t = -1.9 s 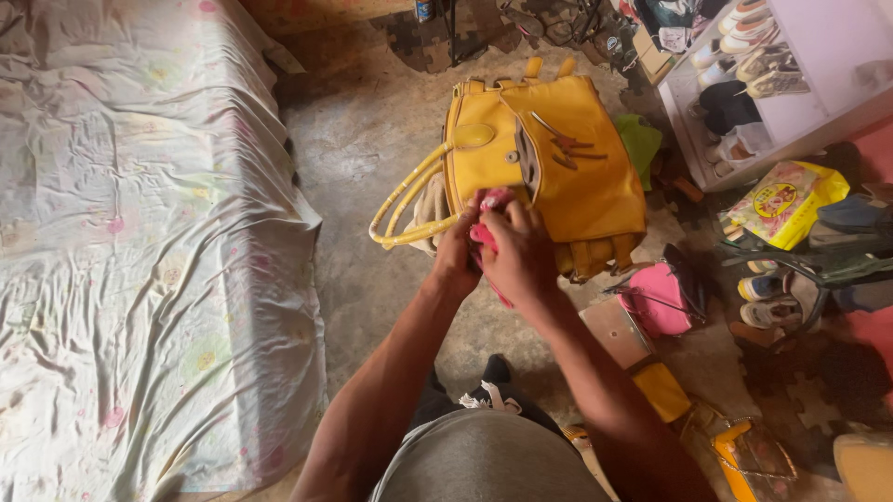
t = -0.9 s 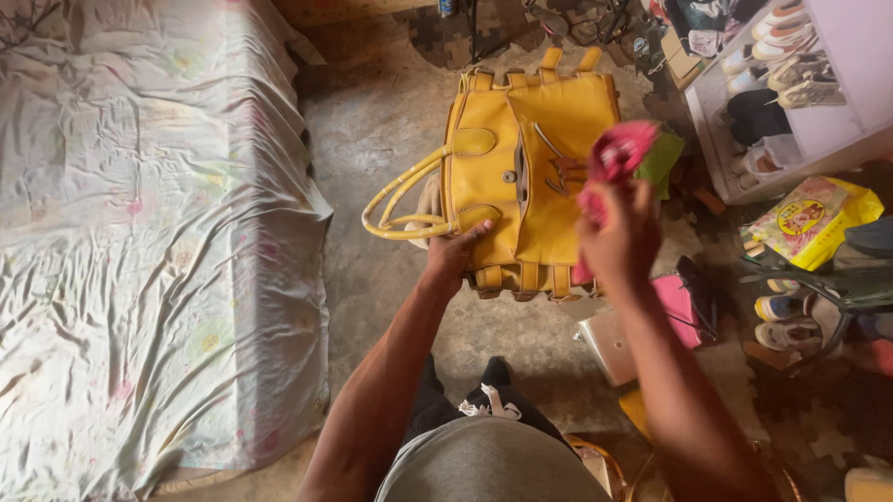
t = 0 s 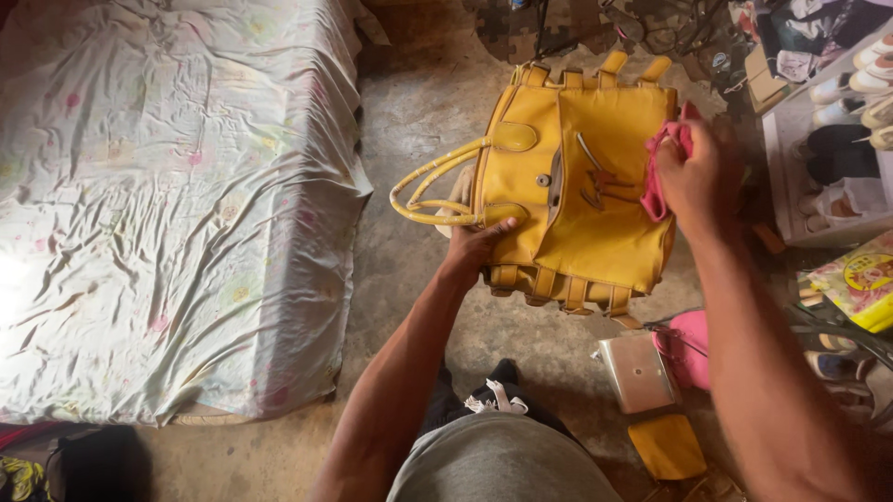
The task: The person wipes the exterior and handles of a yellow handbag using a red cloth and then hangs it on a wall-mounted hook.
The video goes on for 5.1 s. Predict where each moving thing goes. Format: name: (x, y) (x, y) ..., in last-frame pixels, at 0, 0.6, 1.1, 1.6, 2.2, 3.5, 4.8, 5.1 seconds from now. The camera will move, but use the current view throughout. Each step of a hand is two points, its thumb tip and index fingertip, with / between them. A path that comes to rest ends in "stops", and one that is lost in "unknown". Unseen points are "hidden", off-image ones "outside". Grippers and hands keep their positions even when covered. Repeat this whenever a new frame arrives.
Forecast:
yellow handbag: (575, 184) (593, 189) (624, 227) (659, 279) (626, 351) (527, 393) (540, 369) (534, 387)
red cloth: (664, 160) (681, 264) (697, 356) (632, 400) (593, 451) (513, 455) (538, 408) (570, 378)
left hand: (514, 222)/(505, 206) (535, 235)/(523, 212) (576, 276)/(562, 249) (610, 352)/(609, 301) (578, 371)/(577, 333) (490, 450)/(493, 397) (493, 442)/(513, 436) (490, 426)/(512, 434)
right hand: (673, 143)/(676, 130) (696, 246)/(698, 239) (696, 330)/(679, 313) (648, 361)/(626, 344) (617, 437)/(617, 416) (545, 418)/(540, 419) (520, 423)/(532, 404) (570, 366)/(577, 357)

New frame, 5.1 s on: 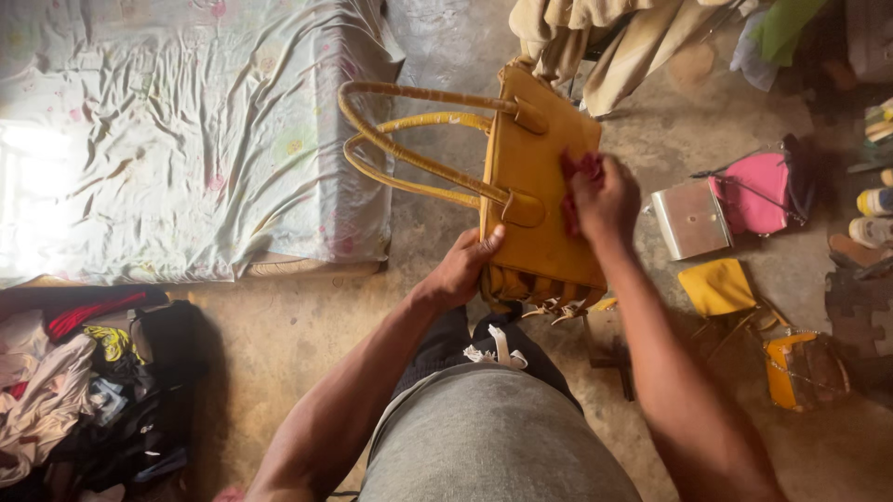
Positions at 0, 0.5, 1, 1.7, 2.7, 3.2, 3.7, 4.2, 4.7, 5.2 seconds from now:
yellow handbag: (541, 188) (505, 183) (446, 242) (424, 268) (410, 263) (418, 267) (415, 266) (419, 274) (413, 283) (407, 265)
red cloth: (582, 184) (590, 230) (481, 289) (535, 285) (455, 292) (701, 226) (554, 277) (487, 358) (636, 171) (514, 279)
left hand: (498, 230)/(521, 240) (484, 225)/(502, 222) (423, 248)/(440, 237) (398, 275)/(413, 266) (393, 270)/(406, 262) (390, 279)/(404, 274) (387, 280)/(402, 273) (393, 283)/(408, 272) (408, 279)/(418, 276) (413, 289)/(414, 293)
right hand: (582, 170)/(589, 161) (585, 216)/(596, 211) (475, 297)/(490, 273) (559, 293)/(552, 286) (497, 345)/(479, 325) (665, 249)/(764, 245) (587, 288)/(587, 268) (500, 355)/(482, 342) (598, 232)/(673, 178) (508, 261)/(503, 240)

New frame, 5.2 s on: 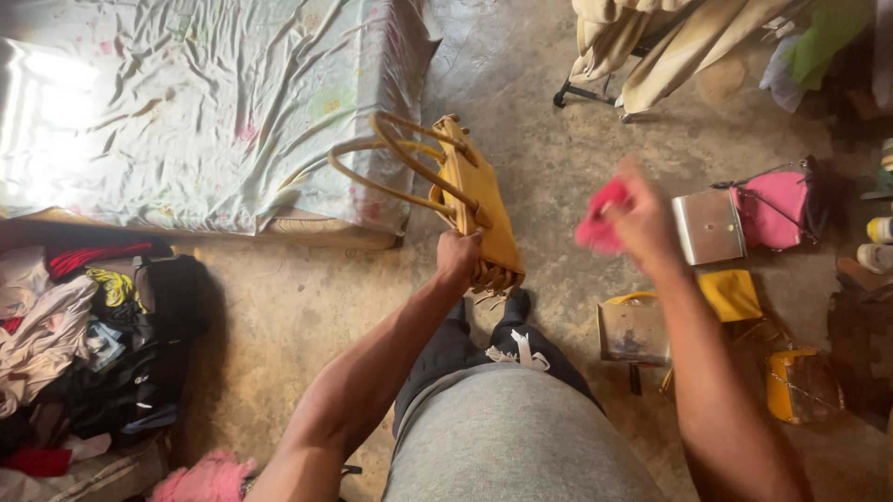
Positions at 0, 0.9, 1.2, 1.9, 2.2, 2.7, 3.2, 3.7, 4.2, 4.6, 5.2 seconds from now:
yellow handbag: (477, 206) (480, 213) (497, 221) (521, 222) (509, 224) (508, 239) (519, 210) (605, 277) (683, 415) outside outside
red cloth: (604, 219) (550, 198) (529, 222) (548, 216) (548, 217) (544, 260) (563, 302) (612, 322) (694, 465) outside outside
left hand: (480, 230)/(477, 237) (492, 251)/(491, 252) (486, 257)/(494, 247) (505, 257)/(494, 212) (522, 240)/(531, 203) (512, 240)/(519, 218) (539, 225)/(552, 217) (561, 345)/(582, 284) (650, 427)/(655, 397) outside outside
right hand: (601, 200)/(600, 179) (510, 199)/(519, 179) (515, 207)/(517, 202) (537, 205)/(539, 203) (532, 210)/(534, 209) (541, 264)/(544, 250) (552, 282)/(588, 267) (641, 282)/(633, 295) (758, 457)/(751, 452) outside outside

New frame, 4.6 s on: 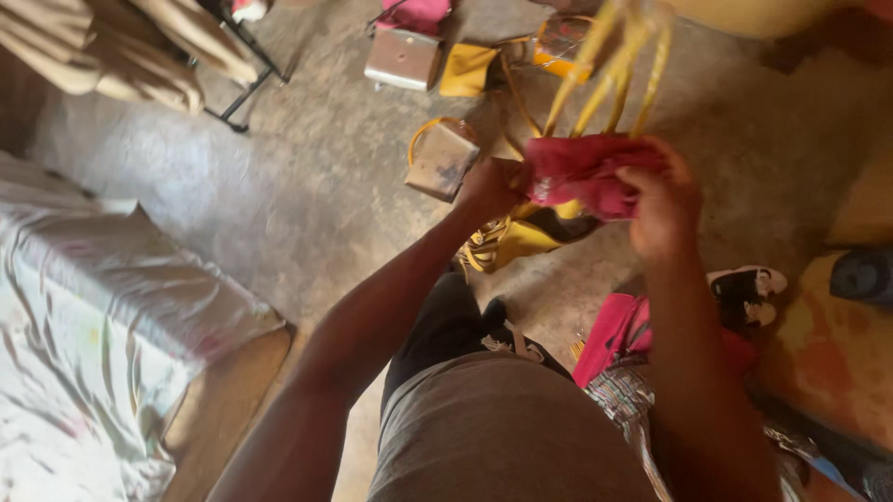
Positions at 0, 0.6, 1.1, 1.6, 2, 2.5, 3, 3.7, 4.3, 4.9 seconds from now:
yellow handbag: (530, 226) (738, 12) outside outside outside outside outside outside outside outside
red cloth: (589, 173) (746, 38) outside outside outside outside outside hidden hidden hidden
left hand: (526, 187)/(523, 181) (687, 46)/(688, 41) outside outside outside outside unknown
right hand: (627, 171)/(638, 141) (691, 75)/(701, 44) outside outside outside outside unknown

